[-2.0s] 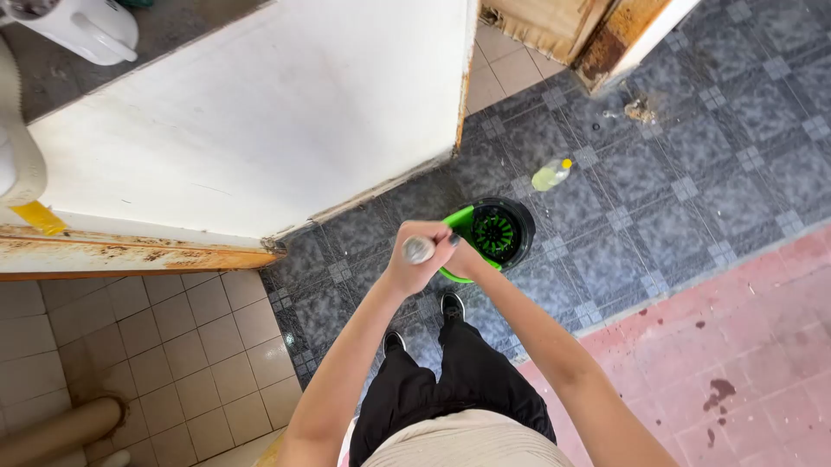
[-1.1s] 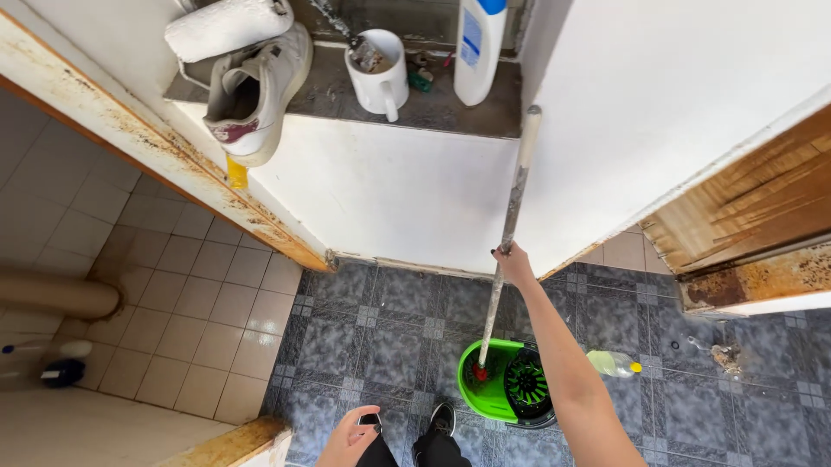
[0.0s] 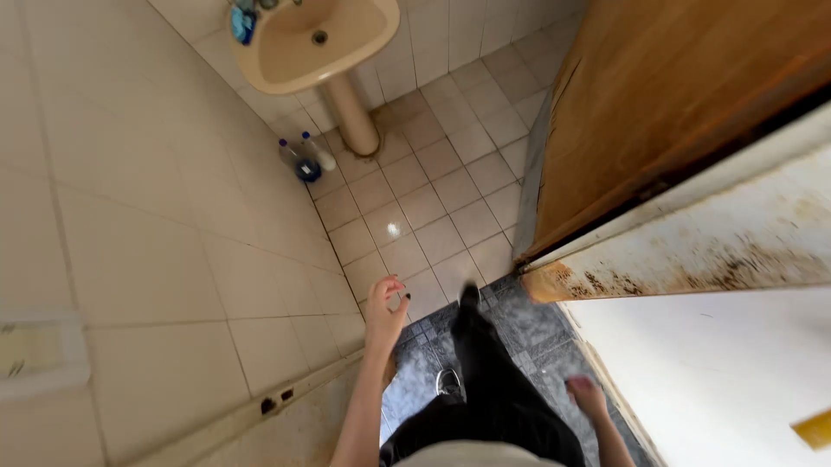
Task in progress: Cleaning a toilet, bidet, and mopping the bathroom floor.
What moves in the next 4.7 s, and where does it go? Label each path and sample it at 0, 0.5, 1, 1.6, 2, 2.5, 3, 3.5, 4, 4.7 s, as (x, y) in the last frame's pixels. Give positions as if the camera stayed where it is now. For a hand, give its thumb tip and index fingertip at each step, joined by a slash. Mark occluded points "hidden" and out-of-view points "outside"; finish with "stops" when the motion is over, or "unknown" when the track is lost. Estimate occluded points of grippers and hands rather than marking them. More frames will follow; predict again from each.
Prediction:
brown wooden door: (662, 110) (662, 110) (662, 110) (693, 42) (617, 52) outside outside stops
left hand: (406, 301)/(399, 287) (370, 248)/(364, 241) (400, 36)/(397, 32) outside outside outside outside outside outside outside
right hand: (566, 378)/(566, 377) (489, 174)/(491, 173) outside outside outside outside outside outside outside outside

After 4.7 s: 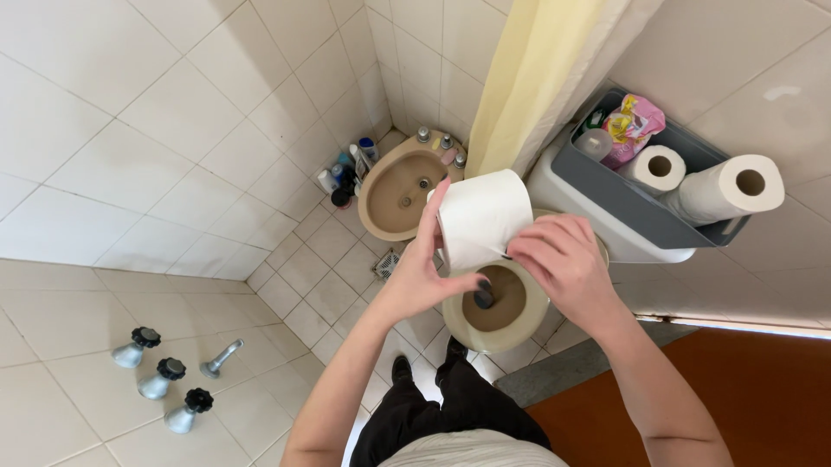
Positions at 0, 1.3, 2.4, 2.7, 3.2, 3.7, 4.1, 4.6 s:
white toilet paper roll: (483, 221) (463, 250) (493, 238) (592, 167) (697, 147) (687, 150) (687, 150) hidden
torn piece of toilet paper: hidden (536, 193) (723, 279) outside (830, 327) (646, 253) (471, 276) (547, 288)
left hand: (484, 276)/(445, 179) (380, 235)/(434, 200) (524, 234)/(524, 215) (606, 164)/(619, 137) (689, 155)/(733, 150) (623, 243)/(625, 246) (457, 293)/(459, 286) (418, 362)/(420, 355)
right hand: (516, 259)/(515, 247) (500, 198)/(471, 182) (777, 265)/(767, 290) outside outside (674, 248)/(660, 220) (469, 292)/(470, 266) (540, 294)/(549, 283)

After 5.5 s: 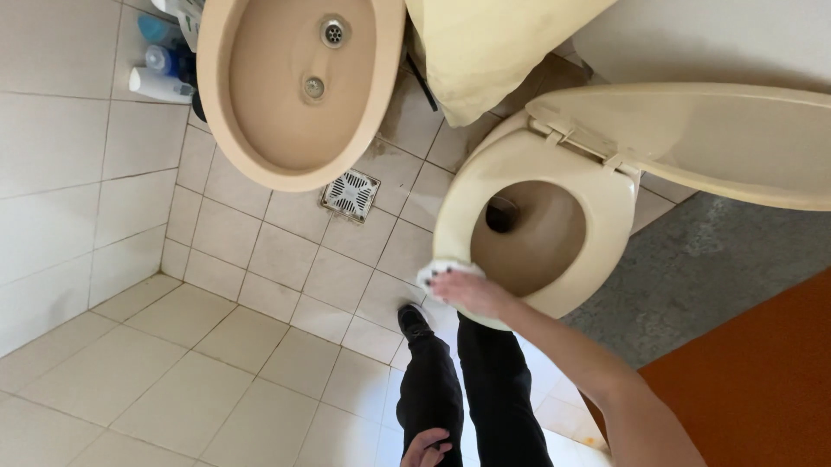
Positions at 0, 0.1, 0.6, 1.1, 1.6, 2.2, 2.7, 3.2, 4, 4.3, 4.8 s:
torn piece of toilet paper: (445, 276) (446, 295) (528, 317) (567, 305) (536, 177) (510, 315) (544, 353) (469, 265) outside (638, 271) (428, 191)
cream toilet seat: (535, 228) (535, 228) (535, 228) (535, 228) (522, 241) (525, 244) (526, 248) (538, 254) (676, 189) (733, 200) (728, 183)
left hand: (437, 443)/(441, 430) (430, 445)/(435, 434) (414, 428)/(422, 412) (443, 304)/(422, 275) (440, 292)/(429, 268) (410, 288)/(405, 277) (447, 317)/(437, 298) (438, 327)/(443, 315) (671, 287)/(758, 224) (678, 232)/(820, 178) (645, 181)/(780, 156)
right hand: (448, 301)/(431, 295) (456, 311)/(435, 309) (517, 338)/(515, 312) (554, 325)/(553, 293) (532, 201)/(521, 178) (509, 341)/(498, 313) (532, 374)/(531, 349) (467, 284)/(445, 263) outside (626, 314)/(622, 283) (427, 271)/(424, 246)

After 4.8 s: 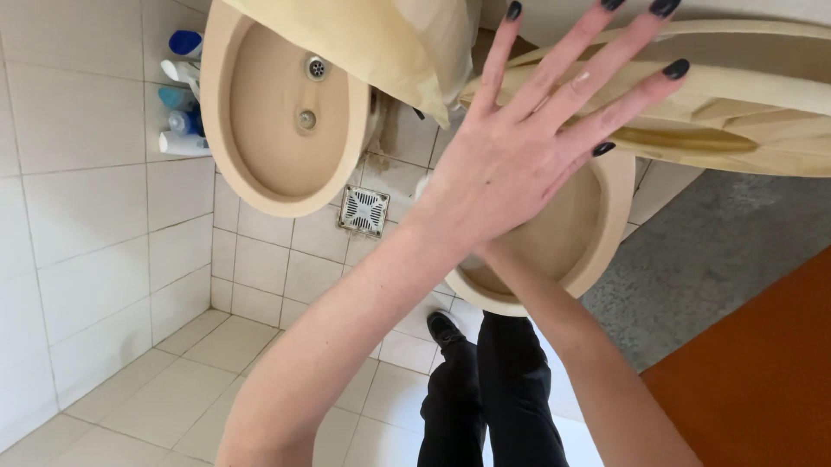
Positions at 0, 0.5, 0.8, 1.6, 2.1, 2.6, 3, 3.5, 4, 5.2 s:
torn piece of toilet paper: (423, 189) (527, 258) (588, 299) (436, 289) (633, 339) (748, 348) (614, 207) (642, 206) (520, 284) (515, 312)
cream toilet seat: (695, 119) (692, 149) (704, 135) (703, 131) (679, 175) (588, 269) (535, 231) stops
left hand: (568, 128)/(668, 71) (570, 146)/(682, 114) (589, 149)/(678, 103) (583, 149)/(668, 89) (632, 248)/(654, 168) (475, 366)/(445, 332) (444, 297)/(431, 294) (451, 282)/(485, 261) (492, 305)/(516, 292) (403, 415)/(413, 399)
right hand: (434, 266)/(429, 242) (439, 270)/(426, 266) (591, 320)/(583, 296) (447, 317)/(428, 301) (639, 351)/(653, 331) (759, 373)/(772, 341) (630, 214)/(637, 197) (637, 231)/(640, 210) (530, 305)/(532, 297) (520, 327)/(521, 317)

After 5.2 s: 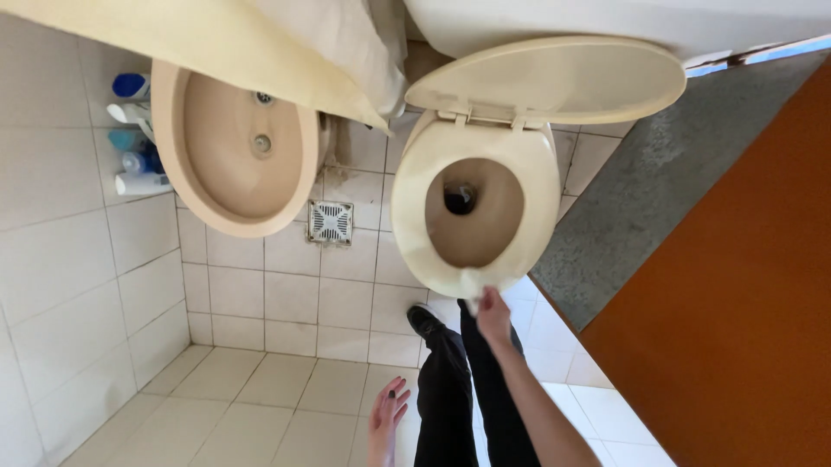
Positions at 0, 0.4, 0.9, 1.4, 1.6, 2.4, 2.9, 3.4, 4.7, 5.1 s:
torn piece of toilet paper: (478, 285) (524, 126) (548, 165) (647, 256) (655, 190) (481, 123) (447, 113) (483, 113) (465, 286) (539, 139)
cream toilet lid: (545, 80) (545, 80) (565, 67) (521, 182) (490, 218) (480, 201) stops
left hand: (389, 391)/(397, 377) (396, 336)/(397, 317) (442, 92)/(439, 46) (439, 207)/(389, 183) (397, 248)/(402, 245) (414, 357)/(409, 346) (432, 413)/(440, 402) (438, 424)/(448, 414) (452, 419)/(460, 409) (452, 414)/(460, 406)
right hand: (484, 297)/(484, 289) (510, 138)/(516, 121) (558, 180)/(549, 167) (642, 266)/(650, 260) (650, 205)/(658, 195) (477, 147)/(473, 129) (448, 138)/(442, 126) (497, 137)/(480, 120) (480, 293)/(471, 286) (560, 159)/(549, 146)

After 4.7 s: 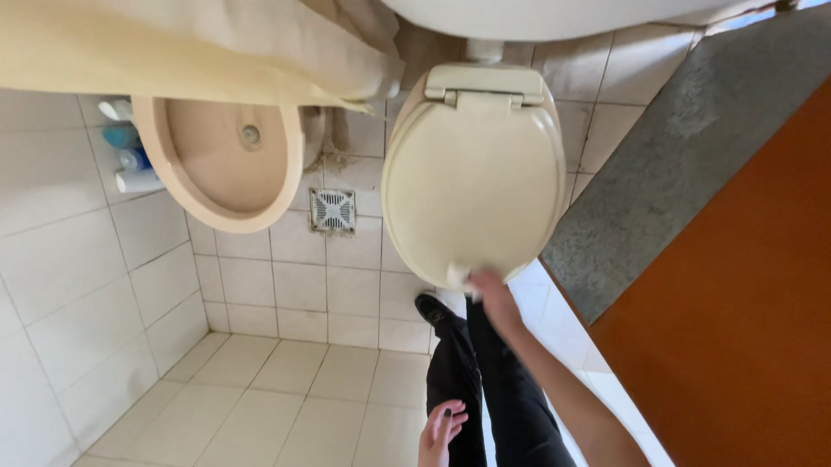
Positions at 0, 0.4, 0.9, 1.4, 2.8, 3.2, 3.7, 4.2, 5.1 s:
torn piece of toilet paper: (461, 278) (537, 119) (556, 161) (509, 259) (453, 172) (519, 93) (524, 83) (549, 99) (406, 72)
left hand: (446, 414)/(456, 402) (445, 409)/(456, 400) (444, 410)/(454, 401) (434, 407)/(442, 398) (432, 391)/(442, 382) (426, 380)/(434, 371) (429, 375)/(438, 368) (437, 378)/(445, 369) (430, 370)/(440, 362)
right hand: (477, 285)/(468, 278) (561, 141)/(548, 126) (569, 182)/(562, 170) (530, 279)/(520, 268) (461, 185)/(456, 179) (536, 117)/(524, 95) (548, 97)/(527, 88) (564, 118)/(552, 108) (415, 86)/(414, 79)

